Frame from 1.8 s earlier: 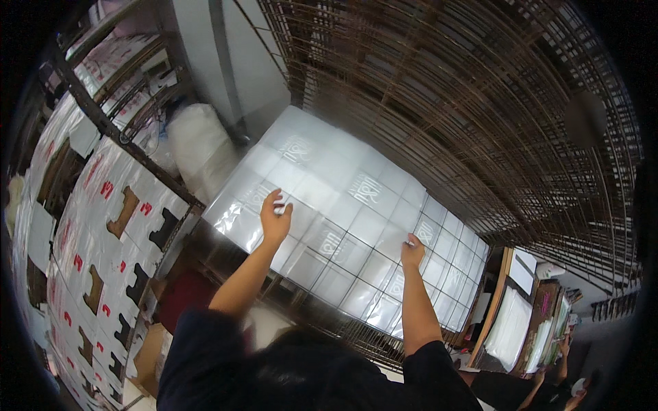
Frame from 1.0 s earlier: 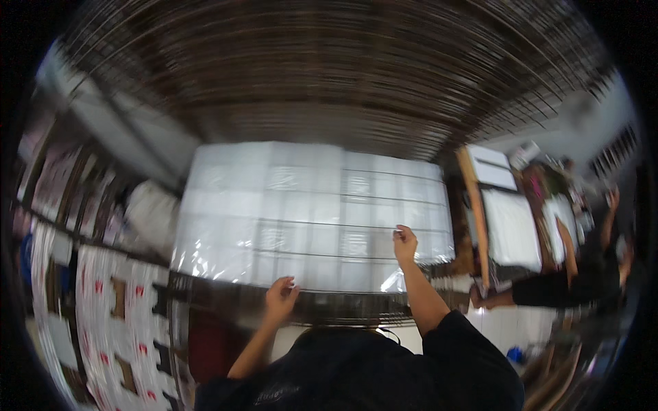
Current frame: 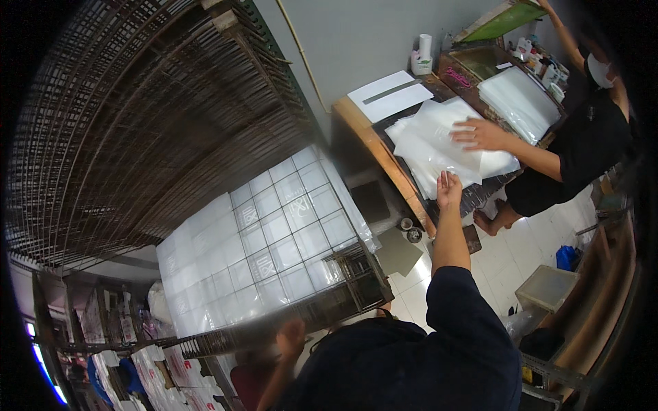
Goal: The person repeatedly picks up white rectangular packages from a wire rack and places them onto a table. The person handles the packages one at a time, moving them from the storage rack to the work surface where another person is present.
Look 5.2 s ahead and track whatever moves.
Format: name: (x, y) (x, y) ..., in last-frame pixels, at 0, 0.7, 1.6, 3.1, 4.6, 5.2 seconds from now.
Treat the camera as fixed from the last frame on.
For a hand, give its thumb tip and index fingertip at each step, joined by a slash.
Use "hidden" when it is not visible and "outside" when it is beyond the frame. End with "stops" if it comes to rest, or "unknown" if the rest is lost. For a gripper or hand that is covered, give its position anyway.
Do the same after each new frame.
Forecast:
translucent plastic bag with white logo: (444, 139) (427, 156) (255, 339) (196, 303) (209, 292) (215, 290)
left hand: (302, 325)/(299, 323) (342, 256)/(343, 258) (301, 233)/(306, 227) (209, 325)/(202, 326) stops
right hand: (451, 174)/(451, 173) (456, 161)/(459, 157) (465, 216)/(470, 193) (271, 266)/(266, 259) (271, 268)/(269, 263) (269, 270)/(266, 264)

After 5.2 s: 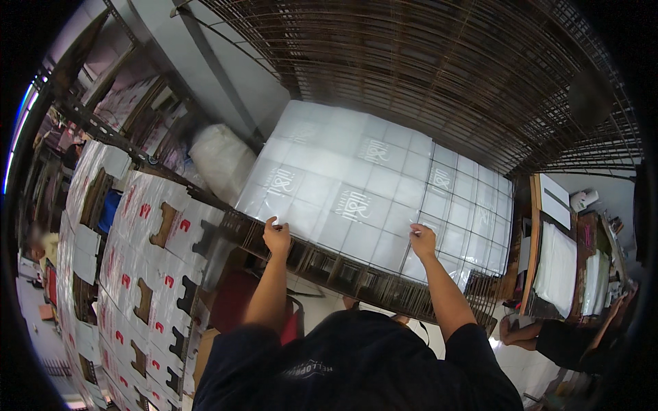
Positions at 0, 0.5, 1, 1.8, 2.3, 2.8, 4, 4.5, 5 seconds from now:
translucent plastic bag with white logo: hidden hidden (583, 269) (569, 264) (580, 318) (562, 325) (440, 186) (437, 177) (436, 177)
left hand: (285, 225)/(274, 219) (313, 243)/(300, 230) (399, 290)/(398, 279) (439, 305)/(436, 296) (529, 269)/(518, 288) (491, 277)/(491, 276) (387, 201)/(381, 192) (380, 190)/(379, 185) (378, 191)/(377, 188)
right hand: (411, 234)/(412, 226) (457, 265)/(458, 260) (536, 299)/(536, 298) (553, 280)/(551, 279) (582, 328)/(587, 313) (576, 339)/(579, 320) (486, 224)/(486, 215) (483, 219)/(483, 212) (482, 218)/(482, 213)

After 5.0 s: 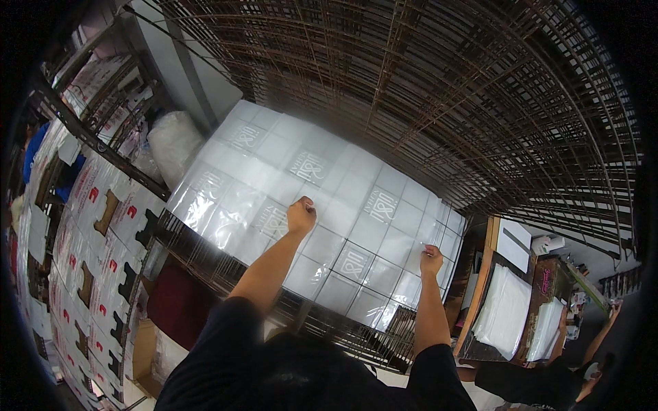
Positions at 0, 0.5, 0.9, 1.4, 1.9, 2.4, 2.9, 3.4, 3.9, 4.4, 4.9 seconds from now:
left hand: (310, 210)/(310, 205) (310, 221)/(307, 211) (259, 270)/(255, 264) (248, 337)/(246, 334) (223, 352)/(220, 351) (238, 348)/(232, 346) (271, 340)/(264, 339) (286, 360)/(284, 351) (289, 367)/(290, 358) (284, 350)/(290, 341) (294, 346)/(291, 339)
right hand: (424, 252)/(426, 246) (424, 252)/(426, 247) (427, 250)/(429, 246) (419, 243)/(421, 240) (439, 270)/(442, 268) (460, 338)/(465, 339) (449, 341)/(461, 337) (442, 345)/(459, 339) (439, 346)/(459, 339) stops

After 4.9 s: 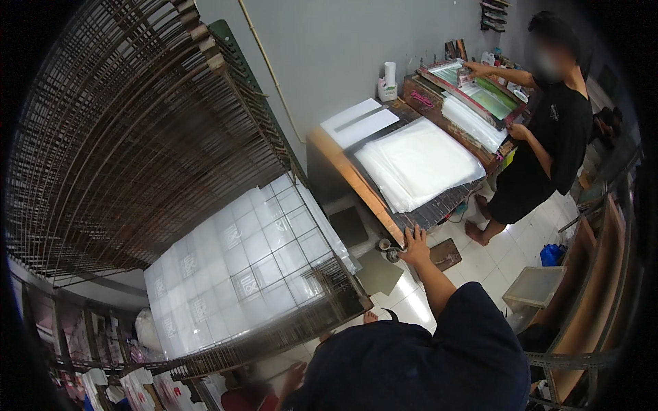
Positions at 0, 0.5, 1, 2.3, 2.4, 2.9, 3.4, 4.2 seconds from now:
translucent plastic bag with white logo: hidden hidden (478, 111) (413, 164) (417, 161) (416, 163) (447, 252) (219, 290)
left hand: (309, 367)/(307, 364) (305, 365)/(298, 360) (302, 365)/(297, 362) (303, 380)/(294, 379) (299, 373)/(292, 372) (312, 265)/(330, 271) (356, 252)/(359, 248) (220, 329)/(215, 324)
right hand: (398, 255)/(408, 227) (398, 256)/(405, 228) (396, 257)/(405, 228) (430, 177)/(424, 182) (429, 174)/(425, 177) (448, 171)/(453, 161) (496, 231)/(494, 195) (299, 247)/(301, 239)

